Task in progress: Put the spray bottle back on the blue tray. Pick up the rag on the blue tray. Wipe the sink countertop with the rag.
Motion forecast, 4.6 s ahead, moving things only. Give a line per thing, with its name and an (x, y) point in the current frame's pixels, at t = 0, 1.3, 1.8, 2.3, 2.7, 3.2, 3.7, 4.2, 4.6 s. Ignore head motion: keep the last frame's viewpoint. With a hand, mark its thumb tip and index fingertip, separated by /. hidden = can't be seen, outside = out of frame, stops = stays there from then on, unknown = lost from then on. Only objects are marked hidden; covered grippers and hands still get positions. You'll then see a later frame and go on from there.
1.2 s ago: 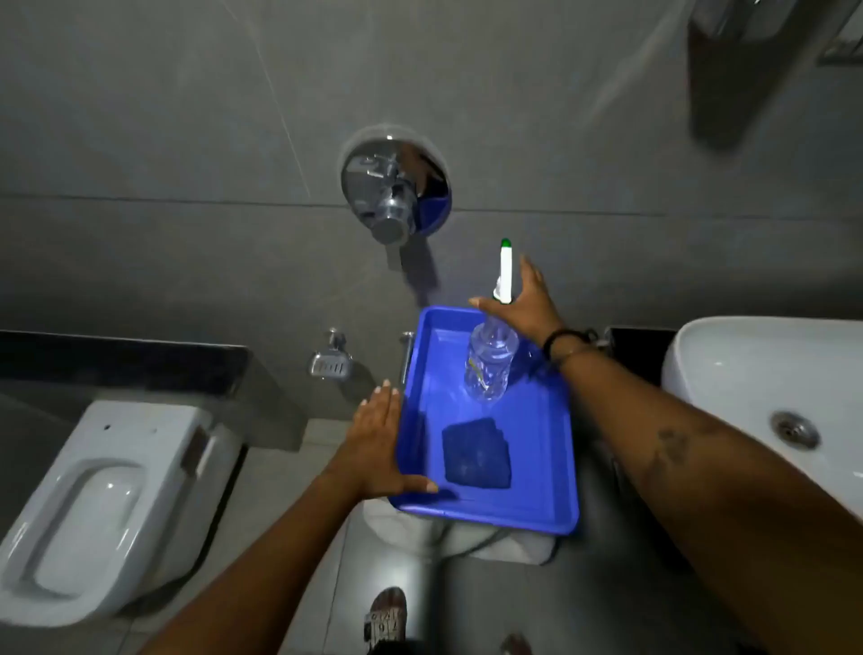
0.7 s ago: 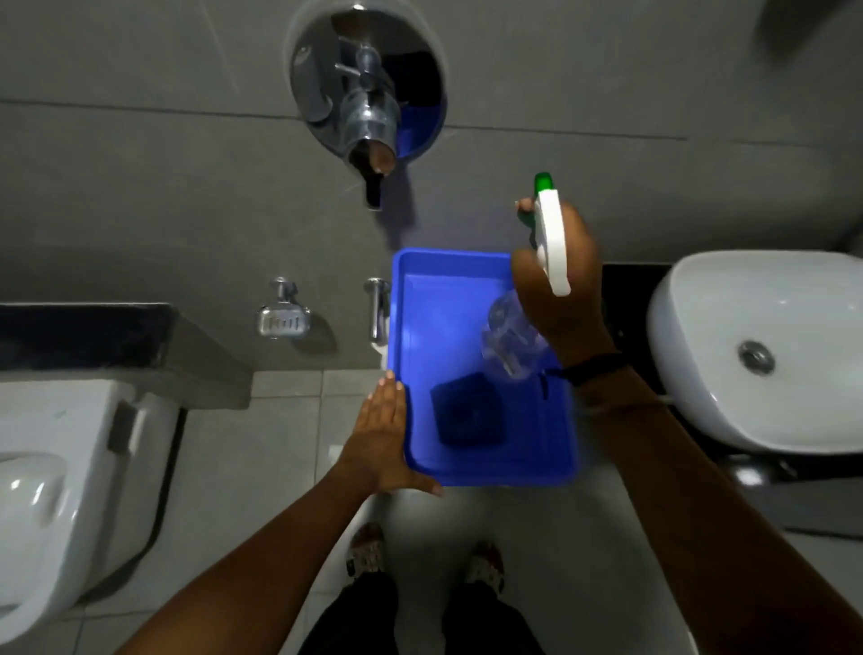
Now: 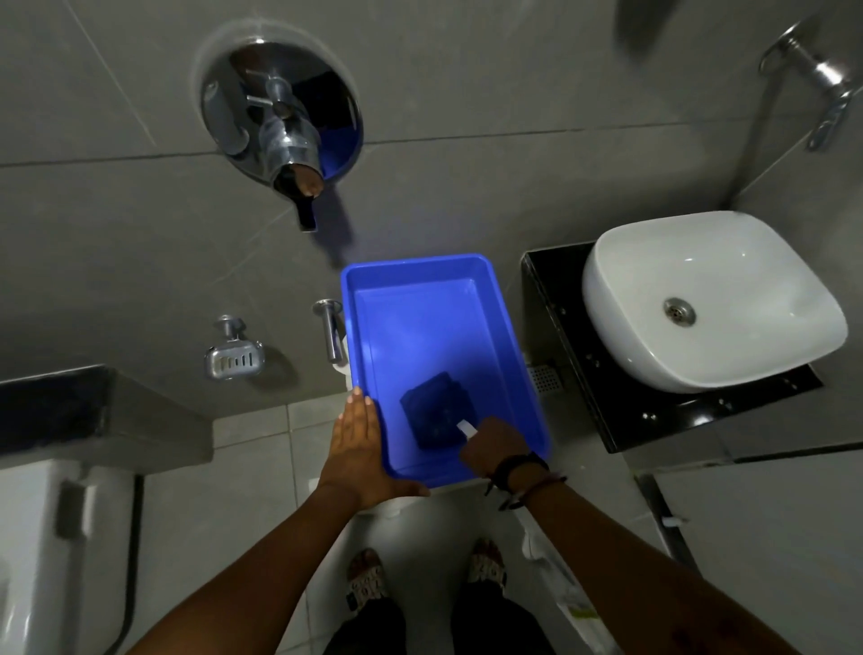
clear spray bottle with white and green trigger: (542, 556) (539, 560) (481, 300) (425, 284) stops
blue rag: (437, 411) (437, 411) (437, 411) (437, 411) (435, 404) (485, 387) (585, 359) (648, 416) (653, 416)
left hand: (431, 491)/(364, 391) (429, 491)/(363, 390) (427, 487)/(362, 394) (425, 475)/(368, 392) (435, 411)/(417, 411) (490, 385)/(497, 384) (624, 398)/(595, 369) (718, 464)/(662, 438) (732, 448)/(663, 403)
right hand: (466, 444)/(475, 445) (458, 433)/(465, 441) (483, 221)/(475, 194) (409, 240)/(434, 207) (445, 414)/(460, 401) (497, 388)/(515, 394) (774, 347)/(768, 354) (756, 335)/(754, 350) (740, 313)/(751, 339)

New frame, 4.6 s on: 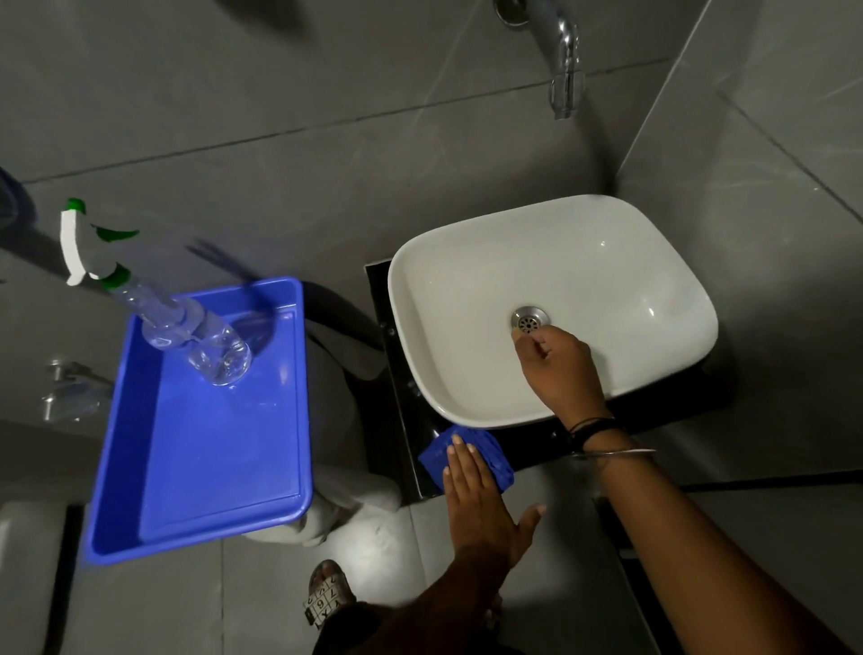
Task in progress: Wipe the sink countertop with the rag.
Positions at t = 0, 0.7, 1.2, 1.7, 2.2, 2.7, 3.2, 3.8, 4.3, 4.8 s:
blue rag: (465, 458) (421, 416) (381, 319) (382, 272) (436, 451) (459, 477) (468, 458) (701, 390) (441, 469) (682, 408)
left hand: (545, 500)/(471, 442) (475, 488)/(436, 396) (414, 384)/(401, 308) (394, 345)/(398, 269) (430, 461)/(431, 446) (500, 551)/(468, 452) (422, 458)/(402, 406) (501, 357)/(435, 315) stops
right hand: (520, 332)/(537, 365) (511, 357)/(541, 343) (509, 352)/(539, 346) (510, 352)/(541, 345) (507, 356)/(536, 349) (506, 434)/(512, 407) (409, 517)/(438, 458) (659, 402)/(691, 372) (462, 497)/(473, 456) (601, 433)/(658, 396)

